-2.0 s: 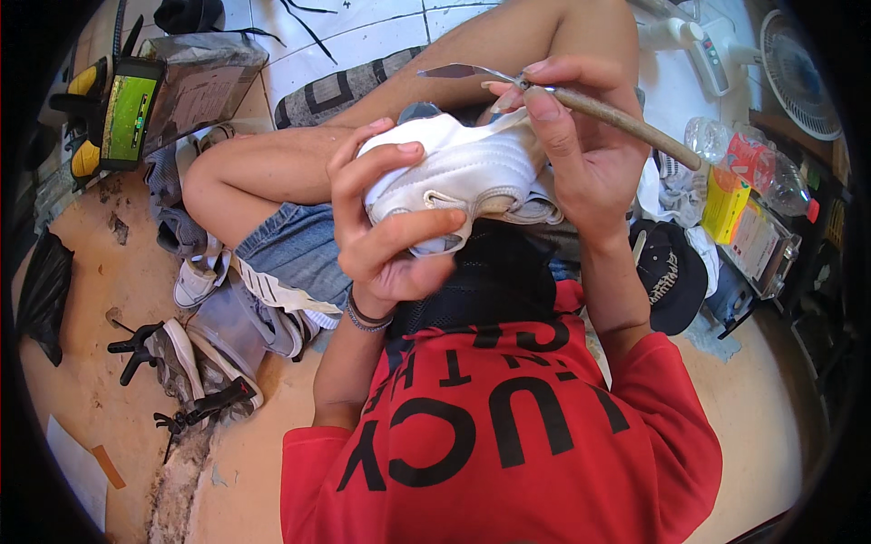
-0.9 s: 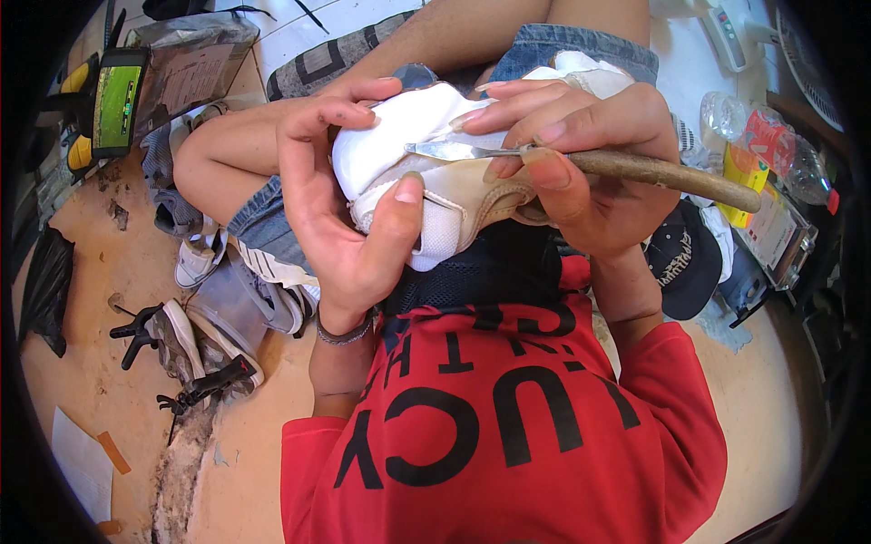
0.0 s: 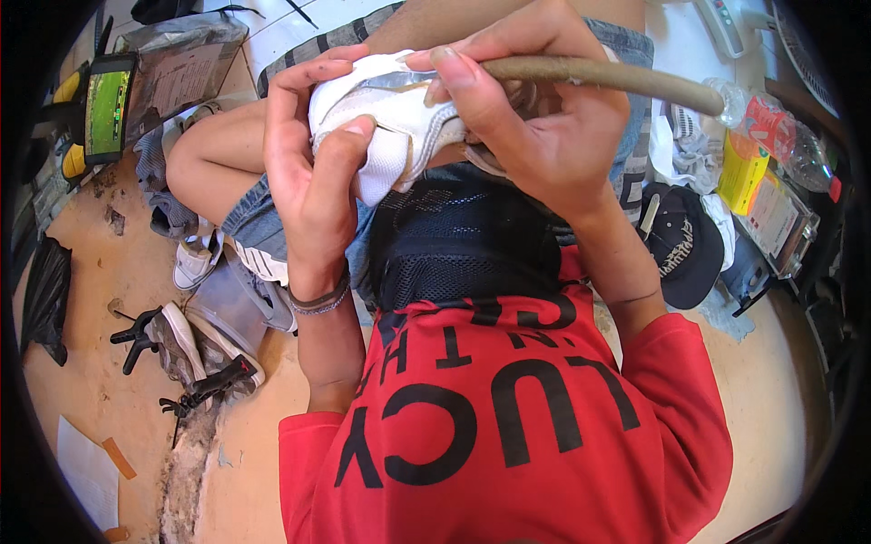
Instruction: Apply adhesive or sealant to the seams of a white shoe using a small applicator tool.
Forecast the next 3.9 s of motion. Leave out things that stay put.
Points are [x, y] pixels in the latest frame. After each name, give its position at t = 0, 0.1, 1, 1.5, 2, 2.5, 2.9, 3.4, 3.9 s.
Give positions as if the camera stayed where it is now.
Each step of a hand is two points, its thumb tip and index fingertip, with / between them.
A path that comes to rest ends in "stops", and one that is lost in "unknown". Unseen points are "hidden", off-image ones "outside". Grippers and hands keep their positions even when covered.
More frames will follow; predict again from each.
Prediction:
white strap shoe: [429, 112] [427, 111] [435, 116] [445, 120] [445, 122] stops
wooden-handled palette knife: [542, 68] [535, 63] [493, 165] [511, 155] [511, 150] [512, 145] [515, 132] [523, 143] [512, 138]
left hand: [361, 119]/[340, 65] [359, 116]/[342, 61] [364, 133]/[345, 67] [373, 139]/[351, 70] [371, 139]/[352, 73] stops
right hand: [446, 76]/[463, 59] [441, 74]/[461, 63] [446, 159]/[445, 141] [458, 138]/[472, 142] [452, 143]/[466, 134] [456, 131]/[472, 124] [464, 121]/[476, 112] [462, 135]/[477, 122] [452, 133]/[468, 113]

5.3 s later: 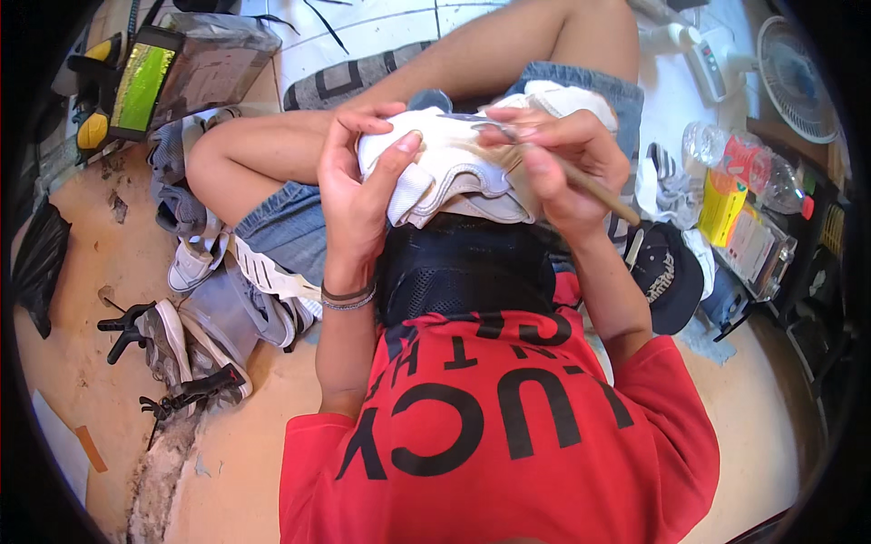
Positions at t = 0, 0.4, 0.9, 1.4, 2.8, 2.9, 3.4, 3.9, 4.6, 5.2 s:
white strap shoe: [476, 160] [459, 137] [317, 171] [320, 159] [339, 144] stops
wooden-handled palette knife: [547, 159] [564, 131] [583, 61] [486, 70] [468, 85] [495, 74] [464, 87] [478, 94] [572, 24] [562, 24]
left hand: [412, 143]/[385, 122] [345, 129]/[355, 126] [258, 221]/[255, 214] [228, 221]/[242, 210] [230, 208]/[237, 198] [236, 205]/[244, 195] [245, 210]/[253, 204] [222, 225]/[231, 213] [247, 232]/[255, 231] [226, 227]/[238, 217]
right hand: [519, 153]/[526, 136] [550, 102]/[539, 111] [547, 50]/[544, 44] [464, 84]/[467, 70] [453, 101]/[464, 87] [465, 92]/[472, 77] [476, 76]/[478, 63] [464, 103]/[468, 88] [560, 20]/[558, 20] [551, 17]/[548, 18]

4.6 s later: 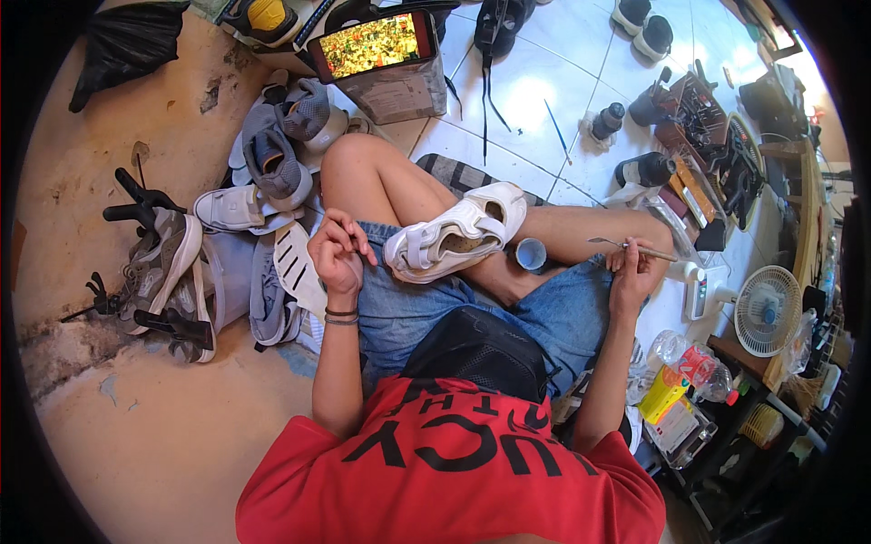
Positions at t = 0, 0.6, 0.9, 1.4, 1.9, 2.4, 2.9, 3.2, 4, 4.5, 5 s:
white strap shoe: [457, 234] [457, 234] [457, 234] [461, 241] [454, 253] stops
wooden-handled palette knife: [634, 248] [628, 244] [631, 248] [640, 244] [488, 217] [485, 232] [472, 225] [469, 223] [475, 227] [480, 231] [478, 238]
left hand: [338, 238]/[342, 243] [319, 218]/[333, 219] [321, 229]/[291, 205] [442, 282]/[428, 245] [432, 280]/[432, 259] [434, 288]/[432, 266] [426, 287]/[422, 264] stops
right hand: [630, 242]/[628, 240] [625, 237]/[622, 236] [626, 241]/[623, 241] [633, 235]/[636, 230] [452, 228]/[463, 216] [443, 240]/[457, 236] [435, 230]/[446, 234] [439, 229]/[449, 232] [448, 228]/[455, 232] [443, 233]/[450, 238] [446, 239]/[454, 241]

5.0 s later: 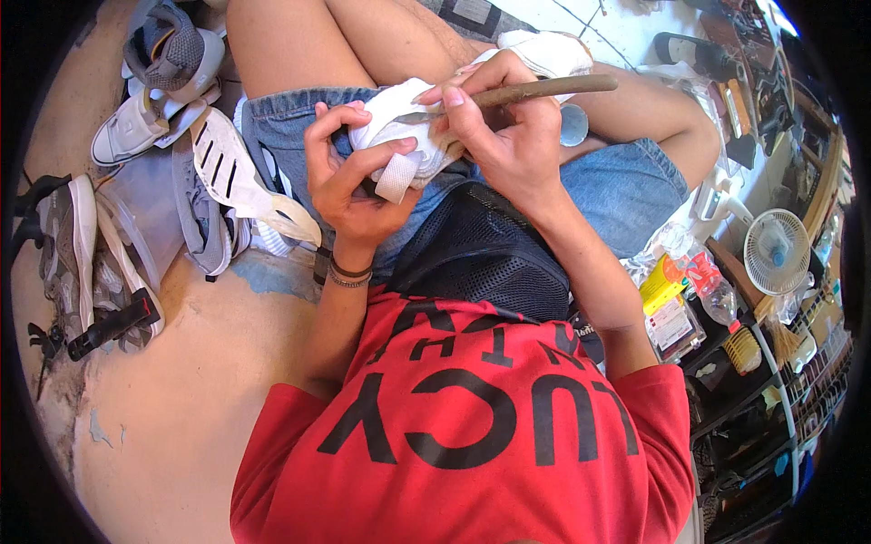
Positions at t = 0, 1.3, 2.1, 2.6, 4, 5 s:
white strap shoe: [446, 114] [445, 113] [446, 112] [449, 109] [450, 107] [452, 97]
wooden-handled palette knife: [502, 95] [491, 95] [490, 81] [496, 75] [490, 91] [498, 84]
right hand: [448, 94]/[460, 97] [424, 107]/[440, 101] [426, 91]/[443, 96] [447, 78]/[456, 85] [425, 104]/[437, 99] [440, 90]/[451, 87]

